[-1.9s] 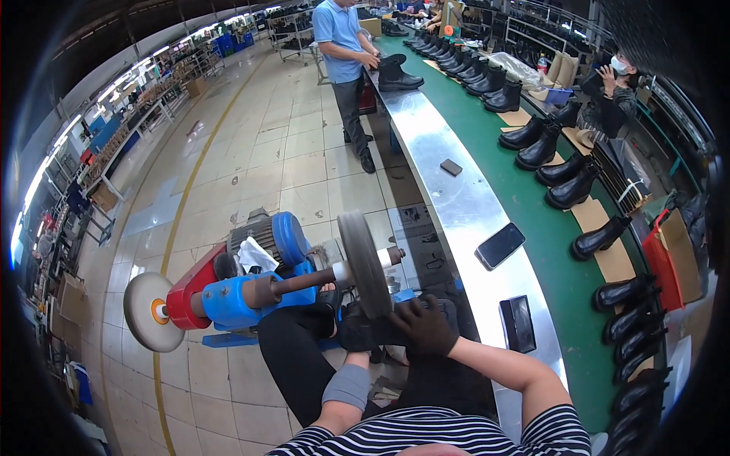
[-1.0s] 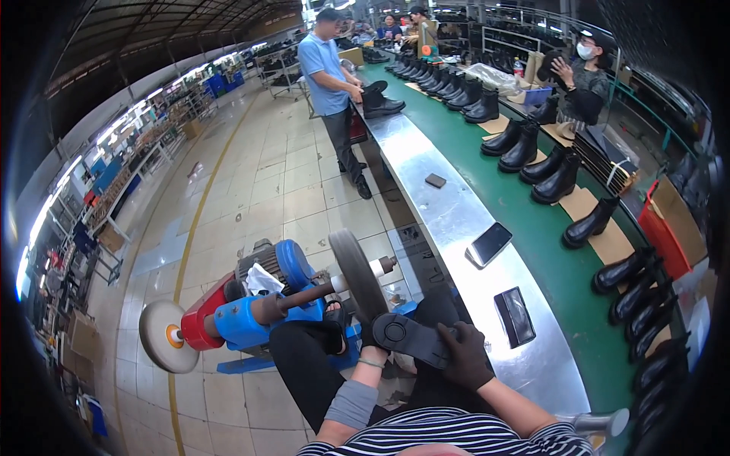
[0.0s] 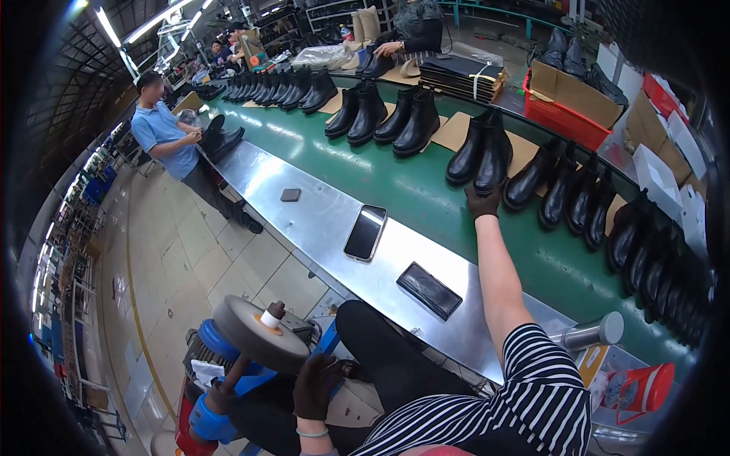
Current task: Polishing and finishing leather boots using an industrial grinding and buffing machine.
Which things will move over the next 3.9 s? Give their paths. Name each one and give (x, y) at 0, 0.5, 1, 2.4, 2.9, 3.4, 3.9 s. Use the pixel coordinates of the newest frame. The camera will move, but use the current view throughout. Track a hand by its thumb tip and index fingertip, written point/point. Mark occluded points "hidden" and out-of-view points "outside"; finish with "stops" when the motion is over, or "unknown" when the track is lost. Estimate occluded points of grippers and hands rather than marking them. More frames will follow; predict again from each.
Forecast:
black leather ankle boot: (467, 152) (470, 148) (463, 148) (327, 378) (321, 380) (322, 373) (324, 379)
left hand: (307, 366)/(321, 356) (318, 367)/(332, 360) (334, 367)/(344, 358) (316, 360)/(324, 350) (309, 364)/(318, 355) (309, 356)/(318, 347) (307, 371)/(316, 362)
right hand: (492, 180)/(483, 175) (463, 161)/(464, 165) (471, 167)/(464, 166) (321, 311)/(311, 326) (303, 324)/(297, 332) (320, 308)/(307, 310) (297, 323)/(292, 327)

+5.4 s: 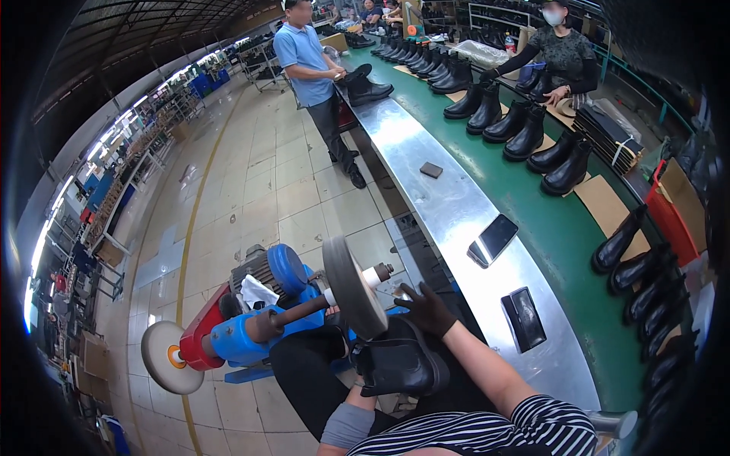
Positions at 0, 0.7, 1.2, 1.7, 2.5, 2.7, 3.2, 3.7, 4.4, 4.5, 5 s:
black leather ankle boot: (401, 358) (394, 358) (405, 353) (398, 357) (400, 357) (408, 354) (405, 355) (413, 363) (435, 355) (435, 350) (439, 360)
right hand: (420, 283)/(397, 286) (380, 308)/(374, 290) (438, 279)/(410, 279) (386, 310)/(380, 293) (396, 297)/(388, 289) (408, 299)/(394, 291) (398, 290)/(380, 291) (398, 318)/(394, 306) (432, 373)/(426, 361) (437, 360)/(422, 358) (437, 388)/(433, 374)

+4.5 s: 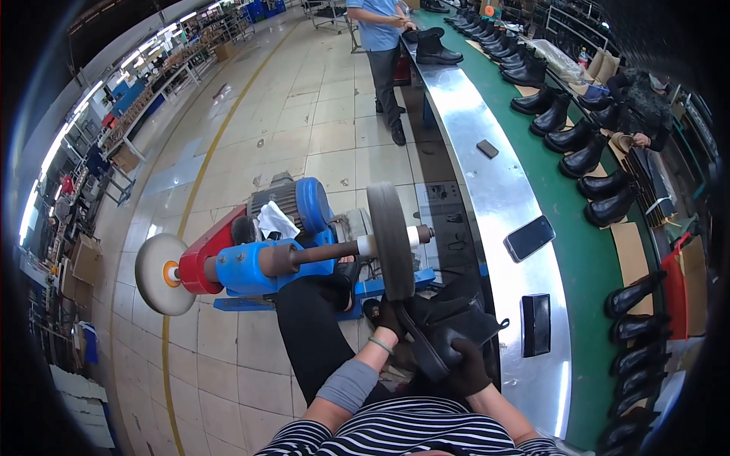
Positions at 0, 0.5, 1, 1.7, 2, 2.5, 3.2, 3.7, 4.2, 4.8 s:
black leather ankle boot: (445, 331) (449, 342) (402, 335) (444, 339) (431, 347) (411, 326) (398, 316) (412, 336) (406, 352) (409, 322)
left hand: (392, 292)/(402, 289) (395, 287)/(411, 280) (382, 285)/(399, 282) (383, 292)/(409, 289) (386, 327)/(410, 324) (408, 325)/(418, 317) (395, 301)/(410, 295) (399, 319)/(409, 314) (379, 324)/(397, 318) (382, 303)/(395, 297)
right hand: (452, 343)/(436, 336) (440, 370)/(439, 354) (416, 368)/(404, 315) (470, 397)/(467, 342) (483, 342)/(474, 314) (421, 317)/(422, 310) (400, 288)/(394, 279) (395, 312)/(387, 305) (409, 325)/(400, 310) (419, 258)/(406, 265)

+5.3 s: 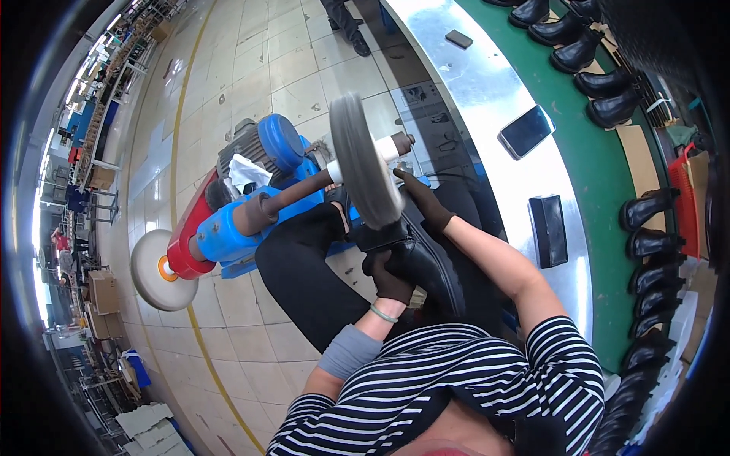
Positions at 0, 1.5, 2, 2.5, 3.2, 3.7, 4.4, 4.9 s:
black leather ankle boot: (413, 253) (434, 243) (416, 250) (416, 259) (427, 241) (406, 230) (419, 226) (384, 234)
left hand: (385, 252)/(398, 242) (409, 220)/(419, 216) (385, 231)/(392, 223) (389, 253)/(399, 246) (386, 214)/(398, 203) (403, 204)/(419, 193) (398, 205)/(397, 187) (367, 206)/(364, 190)
right hand: (403, 184)/(392, 172) (448, 175)/(441, 161) (411, 186)/(401, 167) (416, 194)/(409, 169) (413, 251)/(427, 201) (398, 247)/(410, 201) (447, 237)/(434, 211) (413, 243)/(393, 222)

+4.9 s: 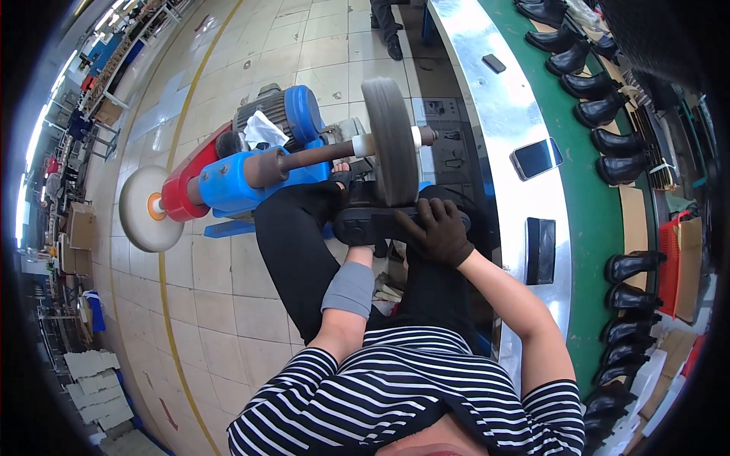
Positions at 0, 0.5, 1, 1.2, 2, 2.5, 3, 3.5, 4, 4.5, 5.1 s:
black leather ankle boot: (388, 222) (414, 244) (457, 243) (544, 206) (643, 248) stops
black rectangular polishing wax block: (540, 251) (540, 251) (540, 251) (540, 251) (538, 251) (576, 213) (416, 221) (408, 219) (408, 220) (408, 218) (508, 220)
left hand: (374, 195)/(374, 180) (373, 207)/(393, 197) (371, 193)/(400, 184) (426, 212)/(473, 179) (437, 248)/(446, 233) (436, 231)/(444, 229) (419, 222)/(430, 206) (405, 220)/(411, 211) (405, 220)/(411, 212) (406, 221)/(417, 206) (444, 252)/(449, 216)
right hand: (413, 240)/(400, 213) (442, 268)/(453, 247) (462, 284)/(503, 245) (530, 271)/(530, 237) (517, 258)/(554, 242) (563, 210)/(582, 208) (402, 239)/(423, 210) (391, 234)/(418, 202) (389, 233)/(417, 202) (390, 233)/(415, 203) (493, 231)/(513, 210)

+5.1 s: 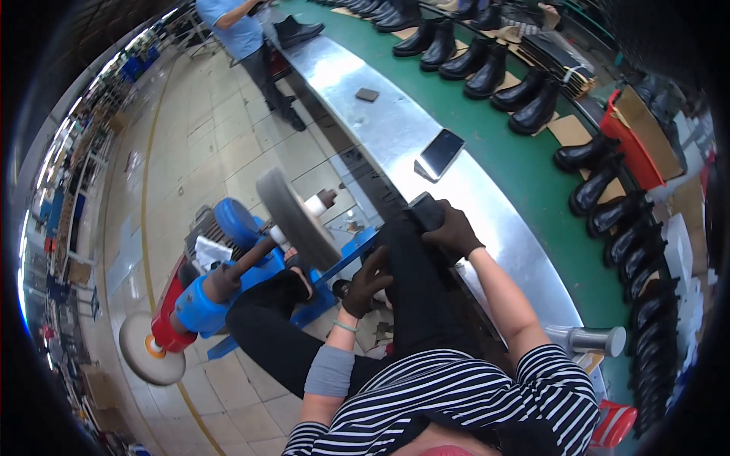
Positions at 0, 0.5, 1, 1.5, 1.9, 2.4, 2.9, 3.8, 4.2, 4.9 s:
black leather ankle boot: (535, 109) (535, 109) (543, 112) (555, 118) (448, 215) (363, 288) (360, 290) (357, 281) (364, 293) (389, 266)
black rectangular polishing wax block: (431, 222) (480, 225) stops
left hand: (390, 280)/(382, 248) (418, 292)/(408, 254) (418, 293)/(412, 256) (419, 290)/(417, 256) (368, 260)/(379, 248) (335, 268)/(351, 260) (333, 279)/(352, 269) (327, 261)/(347, 253) (330, 266)/(350, 257) (336, 262)/(349, 253)
right hand: (425, 239)/(436, 210) (491, 159)/(484, 170) (540, 121)/(535, 119) (566, 153)/(564, 149) (476, 180)/(469, 161) (345, 226)/(335, 234) (361, 211)/(343, 226) (350, 204)/(338, 210) (329, 229)/(328, 225) (404, 286)/(396, 275)

